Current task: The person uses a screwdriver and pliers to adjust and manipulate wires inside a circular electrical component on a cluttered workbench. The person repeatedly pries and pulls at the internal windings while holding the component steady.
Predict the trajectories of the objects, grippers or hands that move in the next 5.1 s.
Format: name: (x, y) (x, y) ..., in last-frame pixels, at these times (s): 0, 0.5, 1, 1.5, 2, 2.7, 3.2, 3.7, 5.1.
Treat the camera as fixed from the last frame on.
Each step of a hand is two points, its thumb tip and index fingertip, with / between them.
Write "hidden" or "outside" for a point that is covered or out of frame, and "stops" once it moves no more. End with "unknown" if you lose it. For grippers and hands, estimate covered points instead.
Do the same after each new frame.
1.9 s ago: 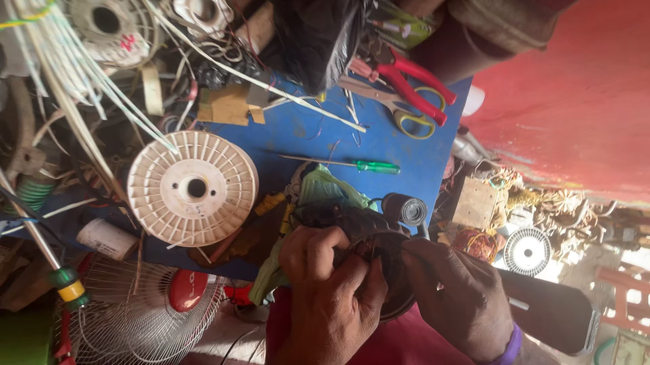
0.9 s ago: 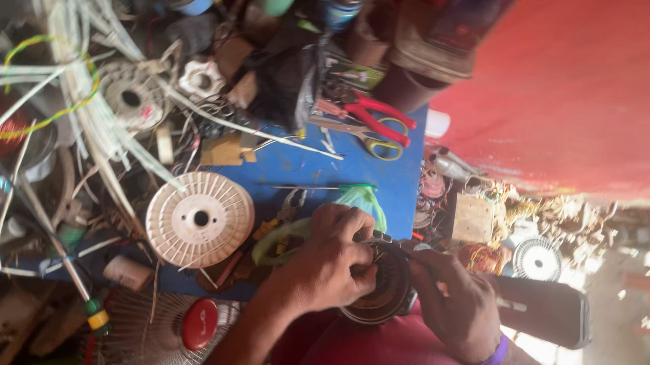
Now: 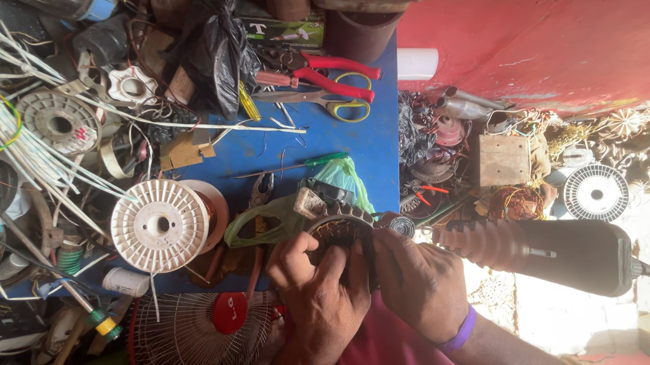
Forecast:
round motor stator with copper windings: (341, 243) (339, 239) (339, 239) (338, 237) (338, 235) (335, 234) stops
left hand: (363, 248)/(343, 264) (356, 246)/(341, 265) (352, 247)/(338, 263) (348, 247)/(337, 261) (350, 247)/(339, 259) (348, 246)/(337, 258) stops
right hand: (380, 249)/(382, 232) (379, 247)/(379, 229) (378, 248)/(375, 227) (376, 246)/(372, 226) (376, 242)/(372, 225) (373, 242)/(370, 225) (374, 239)/(371, 222) (374, 236)/(370, 221) (374, 246)/(359, 223)

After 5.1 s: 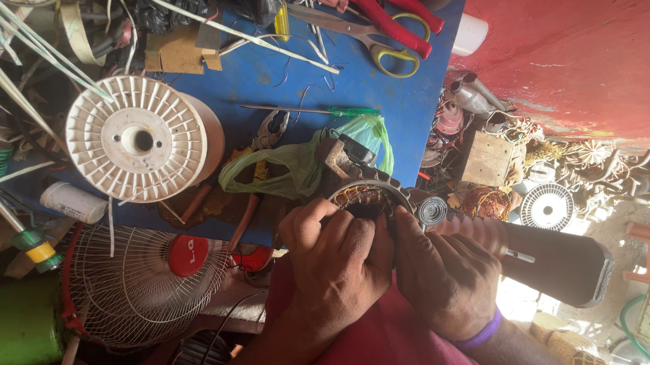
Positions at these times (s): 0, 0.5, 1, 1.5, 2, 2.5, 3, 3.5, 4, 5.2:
round motor stator with copper windings: (368, 206) (366, 203) (364, 200) (361, 210) (369, 215) stops
left hand: (383, 223)/(366, 238) (379, 223)/(365, 241) (378, 222)/(363, 237) (372, 233)/(357, 235) (365, 233)/(350, 235) (364, 234)/(349, 238) (373, 237)/(358, 246) (379, 232)/(363, 245) (384, 238)/(366, 246) (378, 236)/(363, 250)
right hand: (407, 234)/(405, 206) (402, 234)/(404, 205) (397, 229)/(398, 208) (379, 236)/(396, 207) (380, 236)/(396, 217) (374, 226)/(387, 213) (396, 239)/(408, 230) (408, 242)/(415, 231) (407, 237)/(414, 230) (392, 267)/(394, 227)

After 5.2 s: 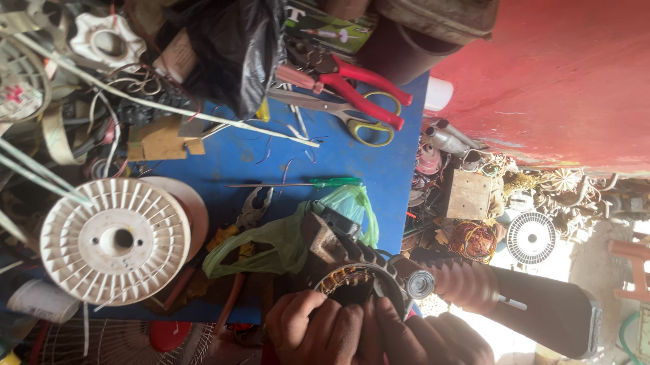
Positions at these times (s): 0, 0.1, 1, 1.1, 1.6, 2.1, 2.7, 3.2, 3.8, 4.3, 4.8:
round motor stator with copper windings: (355, 284) (356, 283) (353, 291) (352, 295) (352, 286) (357, 289) (357, 284) (360, 287) (356, 291) (362, 300) (360, 299)
left hand: (369, 306)/(354, 323) (369, 310)/(353, 315) (365, 303)/(353, 317) (367, 302)/(355, 315) (371, 304)/(356, 324) (372, 310)/(358, 333) (375, 304)/(361, 321) (382, 311)/(372, 318) (384, 302)/(367, 329) (381, 305)/(370, 341) (379, 306)/(368, 341)
right hand: (386, 333)/(383, 291) (393, 340)/(392, 297) (401, 312)/(406, 296) (399, 320)/(403, 304) (396, 308)/(399, 291) (404, 314)/(399, 288) (397, 297)/(398, 278) (399, 300)/(399, 285) (400, 301)/(400, 287) (404, 311)/(406, 299) (408, 323)/(403, 300)

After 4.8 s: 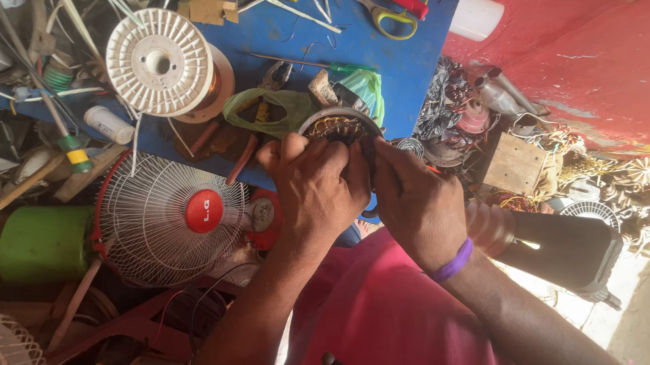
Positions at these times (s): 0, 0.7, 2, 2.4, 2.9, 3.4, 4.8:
right hand: (379, 165)/(379, 144) (379, 158)/(380, 143) (376, 155)/(378, 137) (369, 154)/(372, 133) (372, 161)/(378, 139) (377, 161)/(365, 142) (369, 174)/(361, 134)

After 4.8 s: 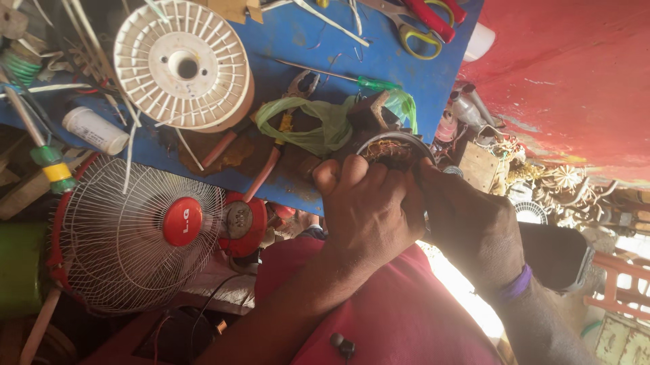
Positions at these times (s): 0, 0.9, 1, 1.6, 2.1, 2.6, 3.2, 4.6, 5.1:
round motor stator with copper windings: (392, 156) (393, 159) (393, 159) (391, 175) (379, 192) (405, 180) (409, 145) (393, 150) (401, 147)
green-handled screwdriver: (359, 80) (359, 80) (359, 80) (359, 80) (359, 80) (359, 80) (359, 80) (452, 96) (539, 170)
green plastic bag: (333, 122) (333, 122) (333, 122) (333, 122) (333, 122) (386, 105) (441, 94) stops
left hand: (409, 184)/(400, 197) (413, 184)/(395, 201) (410, 186)/(395, 199) (393, 201)/(393, 176) (368, 206)/(369, 199) (388, 201)/(401, 191) (407, 163)/(408, 150) (395, 172)/(395, 172) (407, 165)/(406, 165)
right hand: (420, 206)/(418, 166) (430, 201)/(419, 173) (427, 198)/(426, 173) (409, 225)/(422, 186) (371, 213)/(382, 193) (465, 245)/(459, 238) (484, 221)/(484, 208) (481, 121)/(448, 42) (549, 189)/(535, 170)

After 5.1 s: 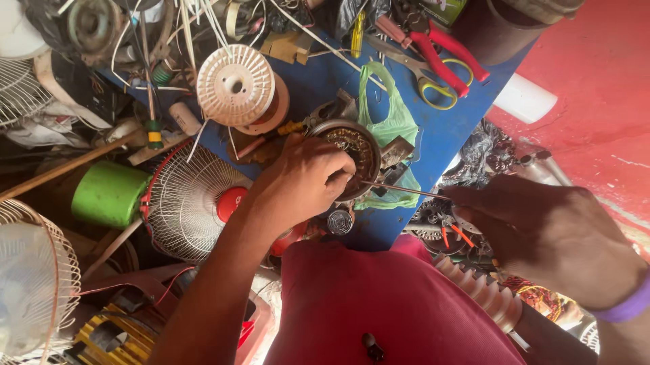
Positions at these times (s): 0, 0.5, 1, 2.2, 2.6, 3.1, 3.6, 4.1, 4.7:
green-handled screwdriver: (454, 200) (433, 185) (431, 183) (474, 203) (480, 221) (486, 235) (484, 223) (480, 231) (476, 232)
left hand: (347, 176)/(346, 175) (331, 178)/(351, 161) (329, 171)/(343, 152) (333, 169)/(338, 155) (362, 171)/(357, 171) (347, 171)/(348, 171) (339, 177)/(346, 173) (348, 170)/(339, 179) (344, 173)/(334, 174)
right hand: (472, 226)/(459, 204) (466, 199)/(424, 179) (480, 209)/(432, 186) (458, 206)/(448, 198) (491, 230)/(482, 219) (483, 244)/(474, 225) (476, 231)/(474, 209) (474, 239)/(473, 219) (472, 241)/(475, 221)

